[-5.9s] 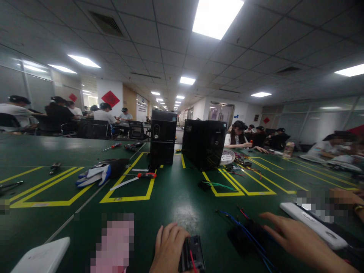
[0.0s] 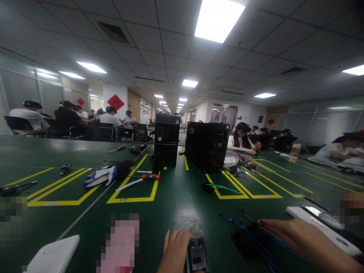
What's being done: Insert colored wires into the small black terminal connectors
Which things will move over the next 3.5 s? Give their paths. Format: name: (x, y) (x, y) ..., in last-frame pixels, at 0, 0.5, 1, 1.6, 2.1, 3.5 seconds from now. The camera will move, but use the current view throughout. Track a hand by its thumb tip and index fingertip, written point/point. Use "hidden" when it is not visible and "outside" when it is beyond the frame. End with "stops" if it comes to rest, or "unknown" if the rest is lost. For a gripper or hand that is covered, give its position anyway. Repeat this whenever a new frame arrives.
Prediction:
black terminal connector block: (197, 255) (198, 255) (197, 255) (197, 255) (197, 256) (193, 249)
left hand: outside/(195, 244) (197, 272)/(195, 244) outside/(195, 244) outside/(196, 245) outside/(197, 246) (192, 244)/(192, 224)
right hand: (273, 224)/(271, 221) (266, 229)/(255, 227) (265, 228)/(257, 230) (263, 225)/(253, 226) (262, 225)/(253, 229) (200, 271)/(190, 247)

